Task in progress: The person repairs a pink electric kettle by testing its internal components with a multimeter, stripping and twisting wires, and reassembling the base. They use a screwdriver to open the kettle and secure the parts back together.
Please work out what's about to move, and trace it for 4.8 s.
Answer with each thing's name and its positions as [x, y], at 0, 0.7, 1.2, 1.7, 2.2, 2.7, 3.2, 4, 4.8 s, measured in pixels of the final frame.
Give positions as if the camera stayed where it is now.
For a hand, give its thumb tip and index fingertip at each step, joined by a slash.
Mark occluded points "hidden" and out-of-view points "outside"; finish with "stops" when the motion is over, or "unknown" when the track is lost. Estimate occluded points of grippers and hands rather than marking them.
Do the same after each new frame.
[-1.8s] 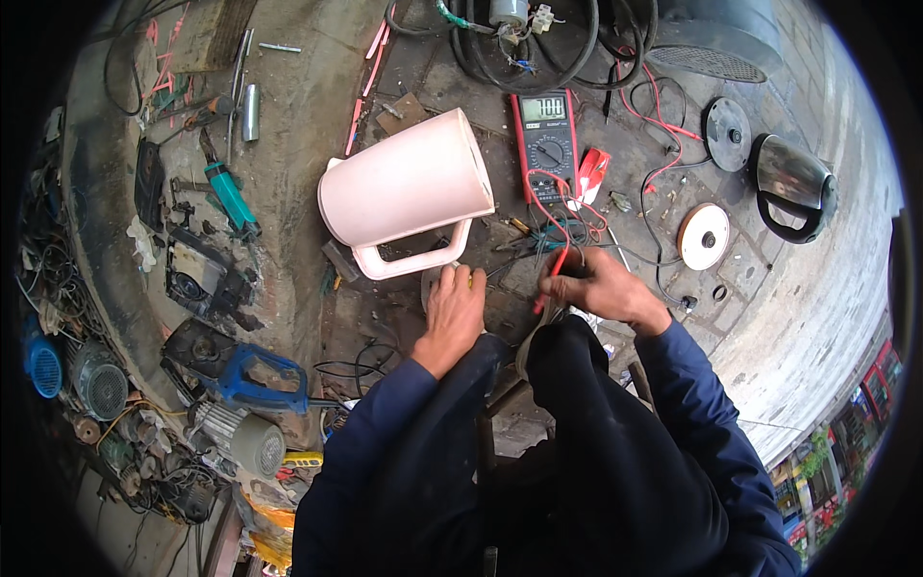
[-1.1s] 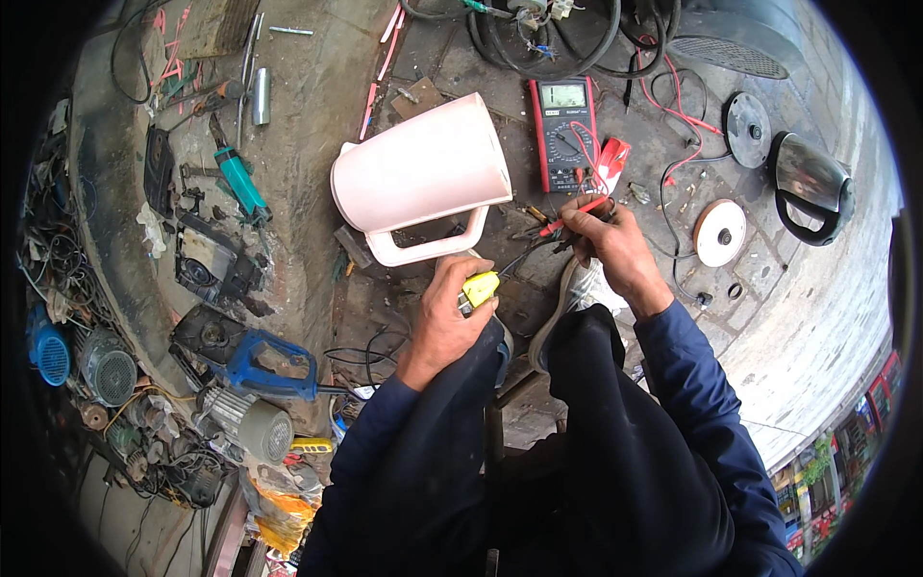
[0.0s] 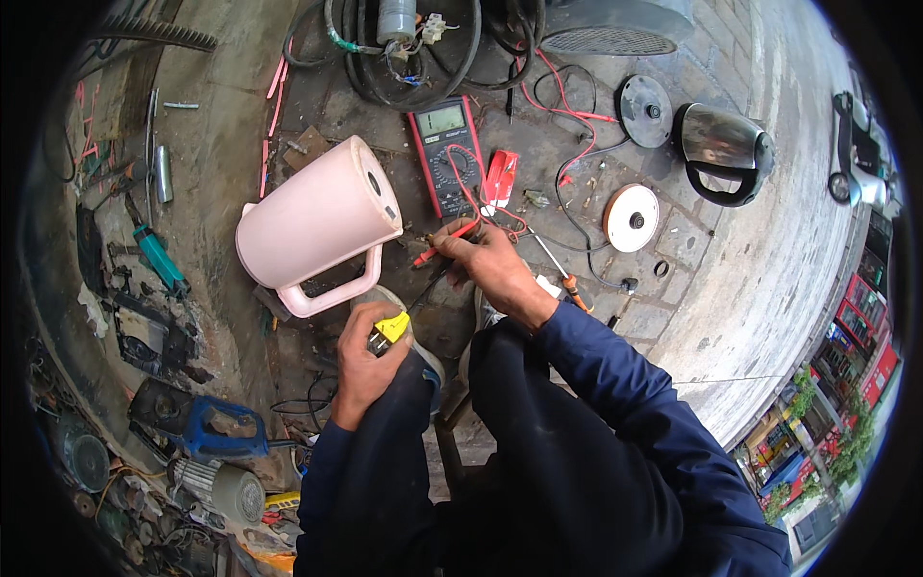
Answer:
yellow power plug: [389, 330] [392, 328] [393, 311] [389, 305] [412, 311] [415, 310] [409, 310] [402, 308] [387, 325]
red multimeter probe: [441, 244] [420, 247] [405, 243] [407, 241] [419, 256] [422, 254] [426, 255] [410, 266] [392, 288]
round pink kettle base: [632, 218] [632, 218] [632, 218] [632, 218] [632, 218] [632, 218] [632, 218] [630, 212] [472, 162]
left hand: [404, 336]/[394, 314] [410, 343]/[400, 314] [411, 329]/[399, 294] [407, 316]/[396, 291] [431, 323]/[416, 300] [438, 321]/[418, 303] [429, 321]/[413, 298] [420, 316]/[409, 294] [404, 338]/[381, 314]
right hand: [436, 239]/[437, 243] [410, 256]/[412, 252] [397, 253]/[395, 246] [398, 253]/[392, 244] [410, 258]/[412, 264] [409, 263]/[412, 271] [411, 269]/[414, 267] [604, 241]/[600, 246] [517, 253]/[511, 220]

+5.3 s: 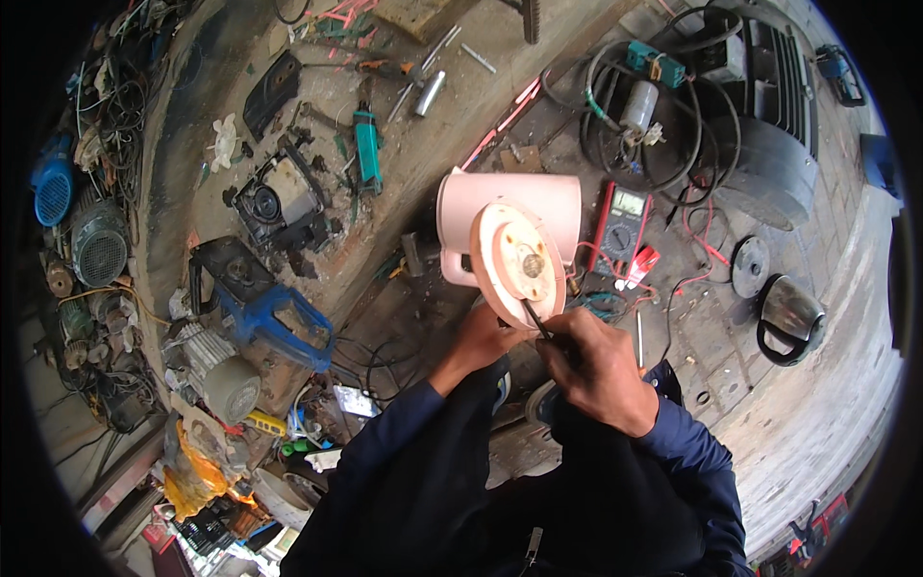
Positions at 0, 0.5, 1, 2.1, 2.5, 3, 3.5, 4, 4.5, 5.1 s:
yellow power plug: hidden hidden hidden [509, 332] [502, 341] [521, 314] [523, 298] [494, 286] [490, 296] [491, 299]
red multimeter probe: [547, 291] [554, 284] [557, 283] [545, 311] [550, 295] stops
round pink kettle base: [516, 265] [495, 297] [490, 298] [701, 324] [687, 309] stops
orange and black screwdriver: [640, 340] [640, 340] [640, 340] [640, 340] [638, 363] [643, 412] [693, 362] [709, 305] [670, 318] [602, 308]
left hand: [533, 328]/[529, 296] [520, 327]/[519, 301] [501, 323]/[502, 298] [520, 346]/[519, 326] [512, 355]/[510, 337] [508, 307]/[524, 300] [543, 313]/[534, 275] [506, 297]/[494, 269] [479, 298]/[495, 274] [475, 298]/[495, 279]
right hand: [547, 351]/[553, 326] [521, 374]/[512, 349] [516, 377]/[517, 361] [697, 359]/[690, 363] [651, 387]/[656, 384] [643, 448]/[648, 433] [684, 406]/[694, 400] [706, 338]/[720, 331] [711, 343]/[725, 331] [641, 332]/[658, 315]

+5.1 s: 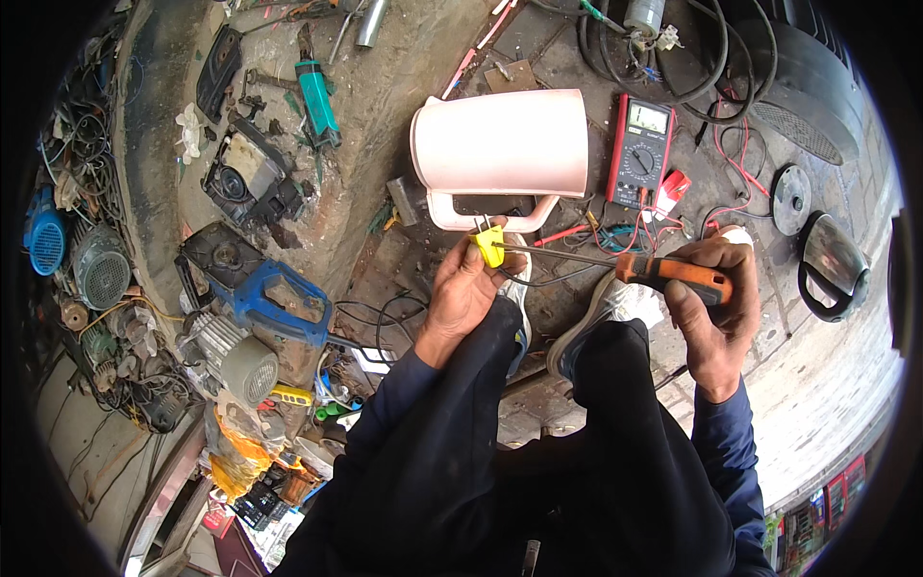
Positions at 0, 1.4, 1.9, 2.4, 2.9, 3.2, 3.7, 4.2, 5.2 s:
yellow power plug: [490, 245] [503, 253] [507, 253] [508, 255] [508, 254] [508, 255] [506, 254] [508, 254] [509, 239]
orange and black screwdriver: [620, 264] [622, 269] [631, 277] [636, 273] [635, 270] [635, 274] [635, 272] [636, 267] [581, 306]
left hand: [471, 247]/[494, 221] [490, 253]/[510, 234] [495, 254]/[514, 232] [500, 256]/[517, 233] [500, 257]/[516, 232] [501, 257]/[516, 233] [499, 255]/[515, 233] [497, 255]/[513, 233] [505, 244]/[511, 215]
right hand: [674, 289]/[696, 266] [702, 275]/[692, 259] [702, 283]/[699, 258] [705, 283]/[706, 252] [710, 272]/[704, 255] [699, 277]/[699, 248] [701, 278]/[702, 249] [707, 268]/[704, 251] [577, 212]/[572, 229]

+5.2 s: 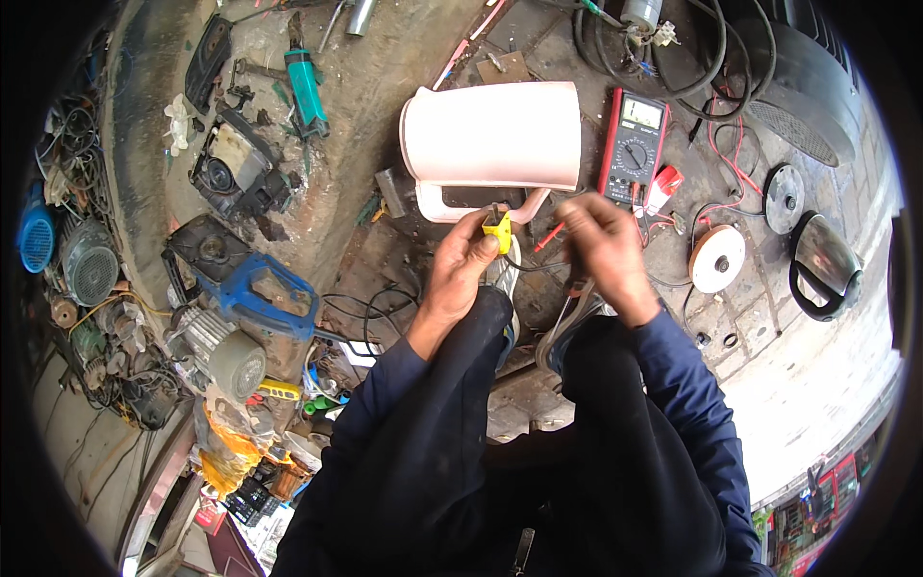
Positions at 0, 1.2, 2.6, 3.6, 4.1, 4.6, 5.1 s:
yellow power plug: [499, 232] [503, 229] [493, 234] [507, 244] [522, 252] [524, 263] [525, 262]
orange and black screwdriver: [571, 300] [553, 309] [697, 260] [583, 310] [573, 297] [562, 284] [556, 292]
left hand: [494, 237]/[501, 208] [504, 244]/[504, 210] [492, 242]/[488, 207] [507, 257]/[503, 216] [518, 273]/[521, 233] [523, 281]/[518, 249] [527, 278]/[521, 242]
right hand: [568, 206]/[563, 223] [516, 231]/[515, 241] [754, 174]/[744, 183] [569, 262]/[573, 239] [527, 280]/[530, 245] [536, 293]/[537, 261] [534, 293]/[534, 257]

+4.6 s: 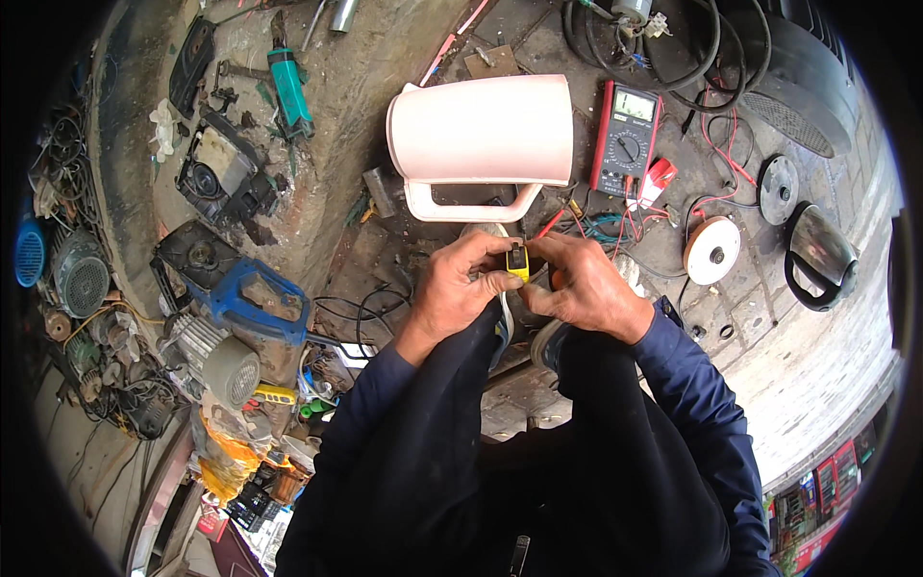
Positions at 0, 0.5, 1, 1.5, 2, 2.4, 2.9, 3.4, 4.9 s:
left hand: [517, 279]/[511, 246] [521, 276]/[514, 240] [523, 275]/[515, 238] [516, 285]/[513, 250] [522, 279]/[515, 247] [491, 244]/[503, 226] [493, 233]/[505, 230] [508, 239]/[511, 247] [530, 274]/[528, 247]
right hand: [531, 291]/[530, 258] [529, 291]/[528, 254] [536, 281]/[532, 239] [539, 294]/[532, 254] [536, 286]/[534, 247] [526, 282]/[523, 227] [529, 274]/[518, 228] [531, 282]/[521, 232] [540, 291]/[540, 248]

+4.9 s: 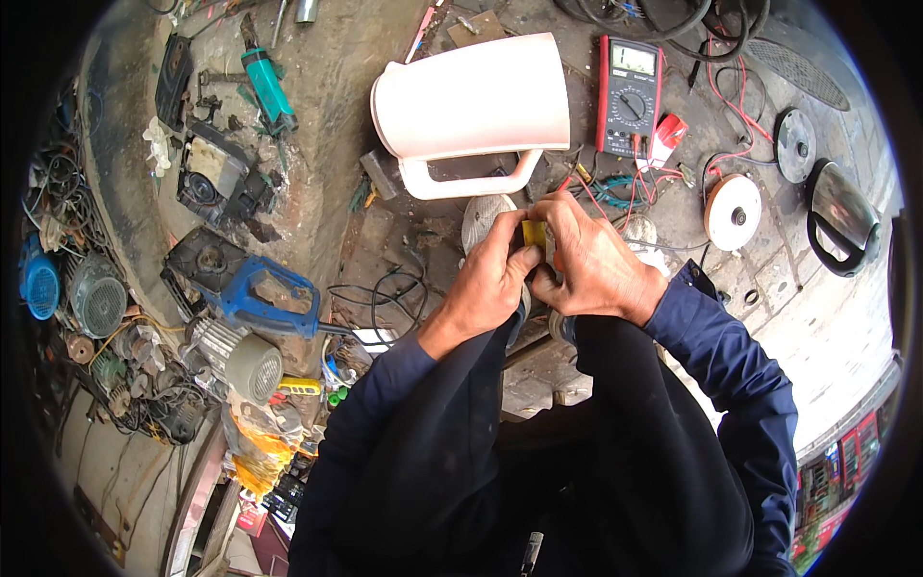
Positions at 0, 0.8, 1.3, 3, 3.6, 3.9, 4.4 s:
yellow power plug: [534, 234] [513, 223] [508, 228] [512, 231] [528, 243] [532, 245] [489, 216]
orange and black screwdriver: hidden hidden hidden [613, 237] [673, 241] [699, 243] [730, 246]
left hand: [537, 246]/[533, 218] [493, 205]/[515, 212] [490, 206]/[507, 222] [515, 247]/[515, 207] [530, 270]/[531, 221] [526, 268]/[532, 221] [491, 225]/[488, 192]
right hand: [549, 263]/[544, 218] [548, 265]/[549, 237] [544, 262]/[540, 248] [605, 215]/[608, 209] [560, 265]/[557, 245] [563, 267]/[557, 244] [795, 212]/[789, 204]

